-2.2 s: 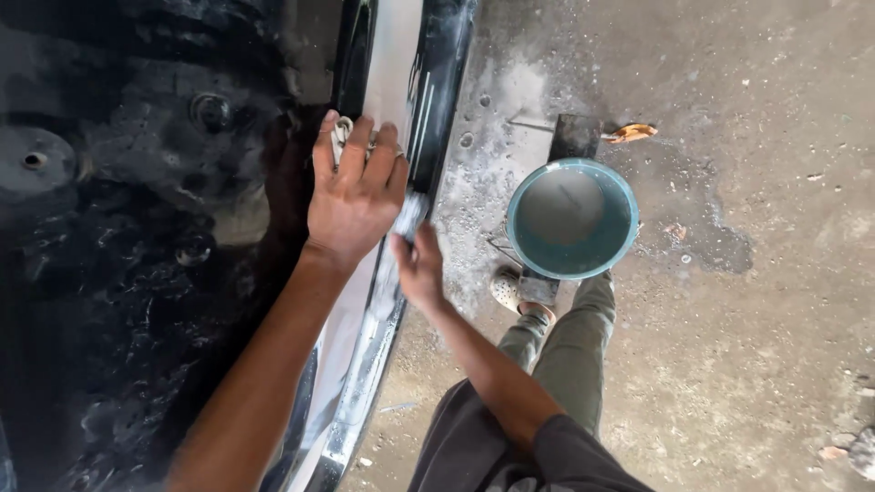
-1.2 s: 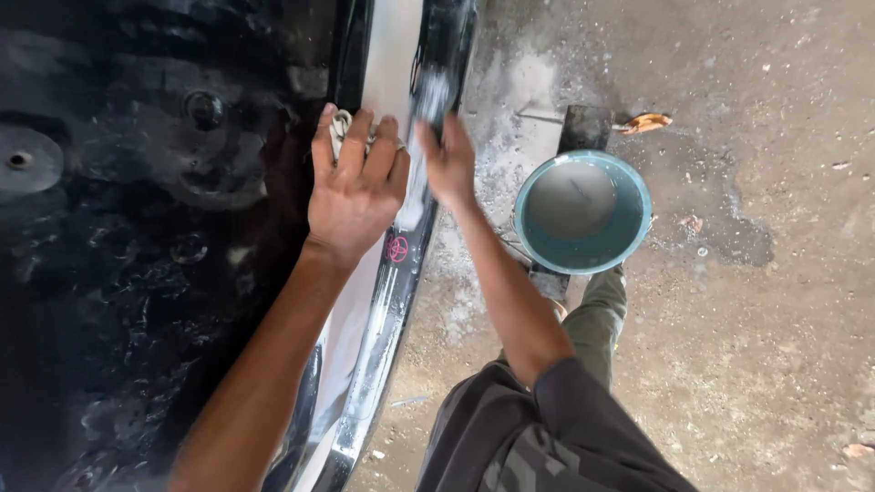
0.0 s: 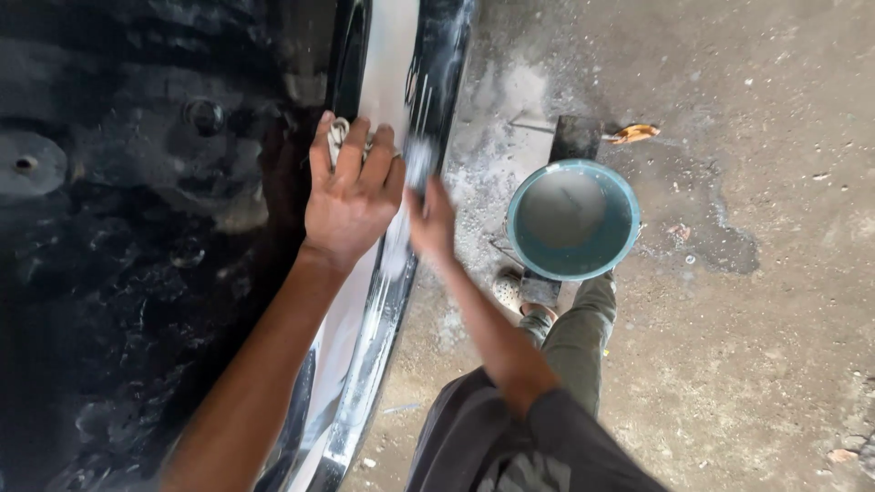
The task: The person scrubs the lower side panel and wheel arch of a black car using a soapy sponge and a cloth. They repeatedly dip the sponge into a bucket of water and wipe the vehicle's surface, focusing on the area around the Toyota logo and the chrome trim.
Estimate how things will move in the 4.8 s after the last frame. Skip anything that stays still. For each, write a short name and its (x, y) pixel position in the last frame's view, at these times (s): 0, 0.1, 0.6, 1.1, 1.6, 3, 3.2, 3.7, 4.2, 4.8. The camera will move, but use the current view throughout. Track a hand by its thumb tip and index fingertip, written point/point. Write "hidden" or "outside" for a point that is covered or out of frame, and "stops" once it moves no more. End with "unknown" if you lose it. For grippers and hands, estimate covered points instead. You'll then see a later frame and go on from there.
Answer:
white cloth: (343, 138) (343, 140) (348, 135) (329, 127) (331, 125) (344, 133) (340, 133) stops
soapy gray sandpaper sheet: (409, 205) (424, 127) (432, 114) (540, 222) (568, 222) (398, 253) (408, 200) (395, 246) (402, 231) (414, 201)
black sanding block: hidden hidden hidden hidden (587, 204) (556, 204) stops
left hand: (387, 164)/(384, 161) (389, 165)/(386, 159) (391, 162)/(385, 159) (369, 152)/(369, 154) (378, 145)/(372, 149) (385, 153)/(383, 152) (390, 158)/(384, 149) (377, 157)/(375, 152) (372, 159)/(369, 150) (384, 163)/(378, 152)
right hand: (407, 188)/(412, 179) (418, 112)/(425, 117) (427, 106)/(428, 113) (547, 199)/(544, 188) (569, 202)/(589, 196) (395, 228)/(393, 223) (402, 191)/(405, 209) (394, 222)/(392, 214) (402, 217)/(400, 206) (422, 183)/(416, 179)

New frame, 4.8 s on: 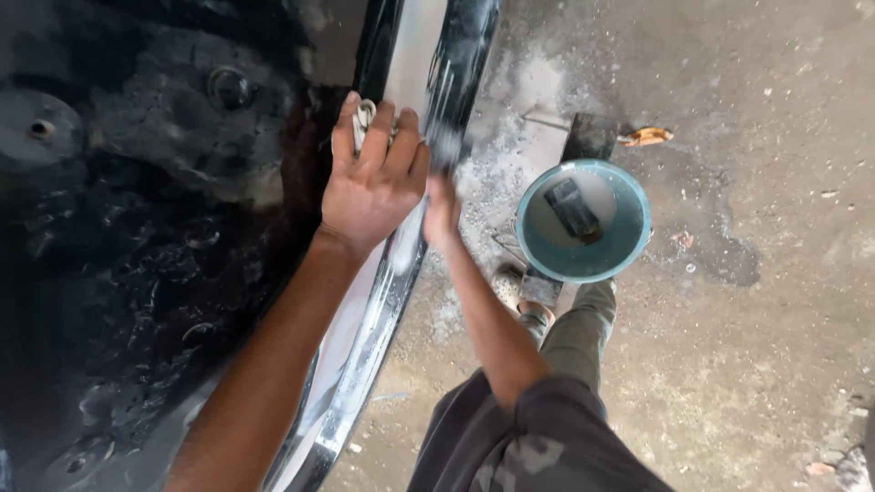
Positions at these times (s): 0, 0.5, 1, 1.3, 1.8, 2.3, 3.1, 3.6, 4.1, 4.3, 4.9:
white cloth: (368, 122) (366, 126) (374, 129) (368, 125) (371, 121) (365, 119) (359, 117) (346, 128) (345, 123) stops
soapy gray sandpaper sheet: (427, 195) (408, 246) (422, 193) (416, 220) (424, 183) (404, 244) (394, 263) (479, 140) (421, 200) (416, 213) (409, 263)
left hand: (414, 157)/(408, 145) (409, 155)/(405, 143) (413, 163)/(410, 149) (408, 161)/(408, 145) (414, 166)/(411, 148) (405, 156)/(407, 141) (401, 153)/(401, 138) (388, 158)/(386, 151) (393, 156)/(384, 149) (385, 156)/(382, 148) (383, 157)/(382, 147)
right hand: (436, 178)/(430, 173) (411, 219)/(414, 199) (424, 175)/(412, 177) (419, 199)/(414, 194) (428, 168)/(416, 167) (408, 211)/(403, 199) (390, 238)/(388, 243) (485, 115)/(474, 105) (426, 192)/(413, 137) (418, 213)/(408, 158) (411, 264)/(391, 224)

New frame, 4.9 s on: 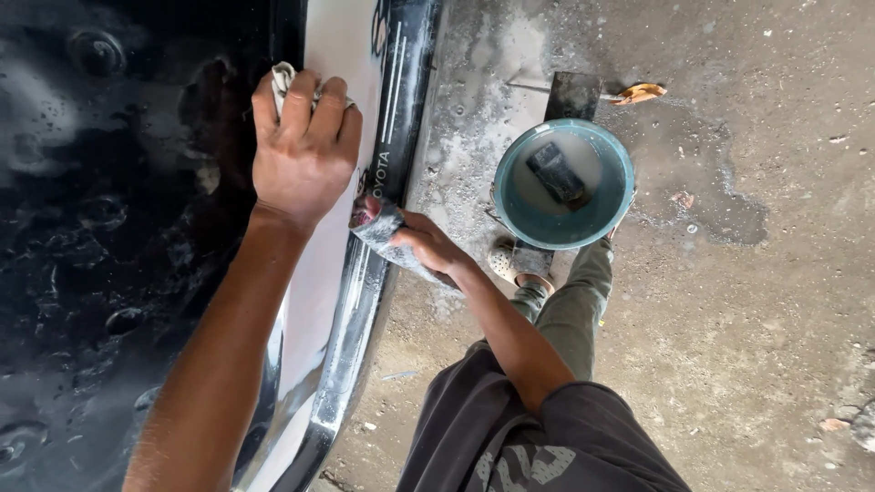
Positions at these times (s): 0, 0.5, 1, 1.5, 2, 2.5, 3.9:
white cloth: (288, 85) (285, 85) (285, 90) (290, 93) (284, 82) (283, 85) (323, 70)
soapy gray sandpaper sheet: (392, 239) (372, 203) (373, 228) (381, 181) (385, 134) (374, 217) (607, 209)
left hand: (337, 126)/(334, 115) (337, 125)/(335, 113) (342, 126)/(333, 116) (344, 132)/(338, 120) (344, 135)/(349, 112) (343, 135)/(340, 124) (366, 90)/(365, 78)
right hand: (394, 240)/(370, 200) (357, 196)/(362, 213) (364, 214)/(364, 224) (378, 174)/(378, 180) (384, 130)/(376, 122) (366, 203)/(372, 191) (630, 175)/(621, 159)

